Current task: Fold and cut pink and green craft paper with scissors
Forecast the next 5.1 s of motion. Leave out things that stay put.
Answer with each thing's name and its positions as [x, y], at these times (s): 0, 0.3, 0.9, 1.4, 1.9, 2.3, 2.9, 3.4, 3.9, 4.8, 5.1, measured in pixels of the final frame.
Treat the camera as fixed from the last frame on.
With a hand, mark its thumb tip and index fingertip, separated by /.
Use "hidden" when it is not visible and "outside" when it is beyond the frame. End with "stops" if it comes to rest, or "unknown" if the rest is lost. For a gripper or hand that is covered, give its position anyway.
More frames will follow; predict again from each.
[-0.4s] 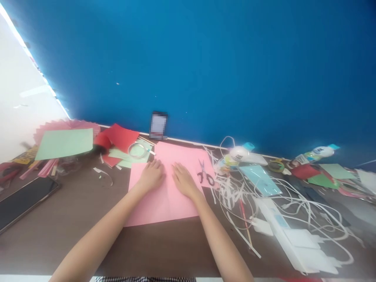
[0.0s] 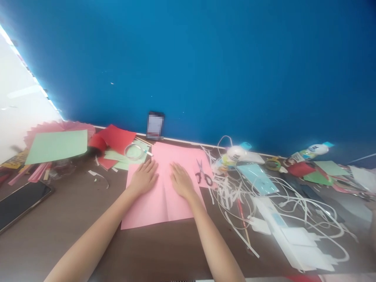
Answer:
pink paper sheet: [146, 197] [147, 195] [148, 191] [147, 190] [147, 184] [148, 180] [147, 177] [148, 176] [148, 174] [147, 172] [147, 171]
pink paper sheet: [181, 194] [181, 194] [182, 188] [182, 185] [182, 181] [182, 179] [181, 176] [181, 175] [182, 173] [182, 169] [182, 169]

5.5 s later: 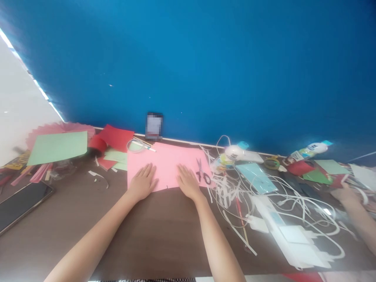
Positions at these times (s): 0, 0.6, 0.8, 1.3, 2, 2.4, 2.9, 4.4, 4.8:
pink paper sheet: [146, 171] [144, 176] [154, 190] [149, 184] [171, 172] stops
left hand: [156, 179]/[156, 167] [156, 199]/[157, 175] [166, 225]/[170, 192] [161, 203]/[164, 194] [174, 188]/[173, 175] [165, 186]/[168, 184] [166, 181]/[169, 182] [164, 178]/[164, 184] [164, 181]/[164, 183]
right hand: [178, 176]/[177, 166] [182, 174]/[182, 166] [184, 173]/[186, 166] [185, 174]/[185, 167] [191, 174]/[190, 167] [187, 180]/[185, 167] [177, 182]/[174, 185] [176, 180]/[176, 183] [177, 179]/[179, 185]

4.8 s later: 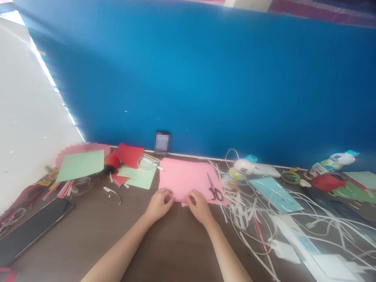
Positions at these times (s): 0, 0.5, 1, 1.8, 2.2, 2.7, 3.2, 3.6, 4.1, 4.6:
left hand: [173, 198]/[173, 200] [172, 197]/[174, 197] [171, 195]/[172, 196] [170, 195]/[172, 197] [168, 194]/[165, 198] [168, 194]/[163, 199] [168, 193]/[162, 199] [167, 192]/[163, 198] [165, 191]/[162, 194] [180, 209]/[181, 194]

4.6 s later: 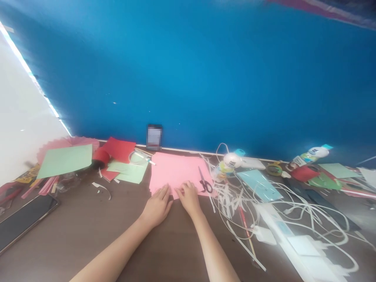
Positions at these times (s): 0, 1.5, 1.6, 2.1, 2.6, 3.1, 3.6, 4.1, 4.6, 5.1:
light green paper sheet: [66, 160] [66, 160] [66, 160] [66, 160] [66, 160] [66, 160] [66, 160] [66, 160] [66, 160] [53, 155]
left hand: [171, 201]/[172, 187] [168, 209]/[171, 194] [169, 211]/[172, 195] [172, 212]/[171, 194] [166, 198]/[171, 190] [162, 193]/[165, 181] [160, 191]/[162, 185] [136, 179]/[142, 171] [119, 175]/[124, 173] [95, 168]/[94, 158]
right hand: [176, 187]/[180, 192] [175, 205]/[169, 194] [175, 209]/[171, 193] [176, 195]/[175, 189] [175, 190]/[175, 179] [177, 191]/[181, 180] [183, 192]/[186, 178] [182, 187]/[179, 184] stops

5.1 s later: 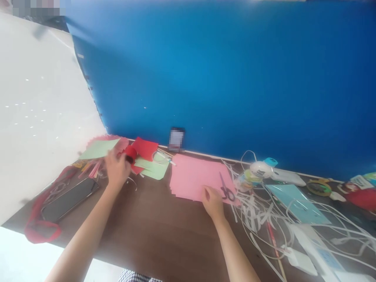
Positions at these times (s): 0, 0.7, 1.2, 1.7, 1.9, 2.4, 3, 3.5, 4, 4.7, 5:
light green paper sheet: [100, 148] [146, 151] [178, 169] [188, 178] [189, 180] stops
left hand: [127, 162]/[127, 154] [135, 147]/[136, 146] [180, 185]/[184, 184] [177, 189]/[179, 192] [183, 195]/[186, 196] [175, 188]/[179, 190] [176, 183]/[175, 186] [175, 183]/[172, 186] [174, 183]/[172, 187] [179, 191]/[184, 191] [178, 196]/[185, 189]
right hand: [204, 190]/[201, 187] [206, 190]/[202, 188] [199, 195]/[198, 181] [201, 193]/[196, 194] [196, 195]/[189, 196] [198, 194]/[193, 195] [199, 190]/[201, 194] [199, 190]/[202, 195] [199, 190]/[203, 195] [199, 191]/[200, 193] [194, 198]/[186, 188]

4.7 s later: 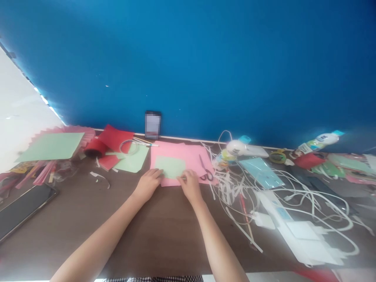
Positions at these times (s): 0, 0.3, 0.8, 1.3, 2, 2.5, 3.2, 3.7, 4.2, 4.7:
left hand: [158, 180]/[165, 179] [158, 185]/[165, 176] [163, 192]/[166, 176] [155, 181]/[161, 182] [159, 177]/[158, 178] [156, 172]/[154, 174] [153, 172]/[157, 168] [163, 188]/[167, 174] [167, 189]/[164, 173] [160, 182]/[165, 173]
right hand: [179, 176]/[181, 178] [175, 184]/[166, 176] [174, 190]/[169, 178] [189, 187]/[181, 184] [179, 178]/[177, 182] [180, 176]/[182, 180] [179, 174]/[183, 179] [180, 174]/[183, 171] [173, 182]/[169, 174] [186, 178]/[183, 175]

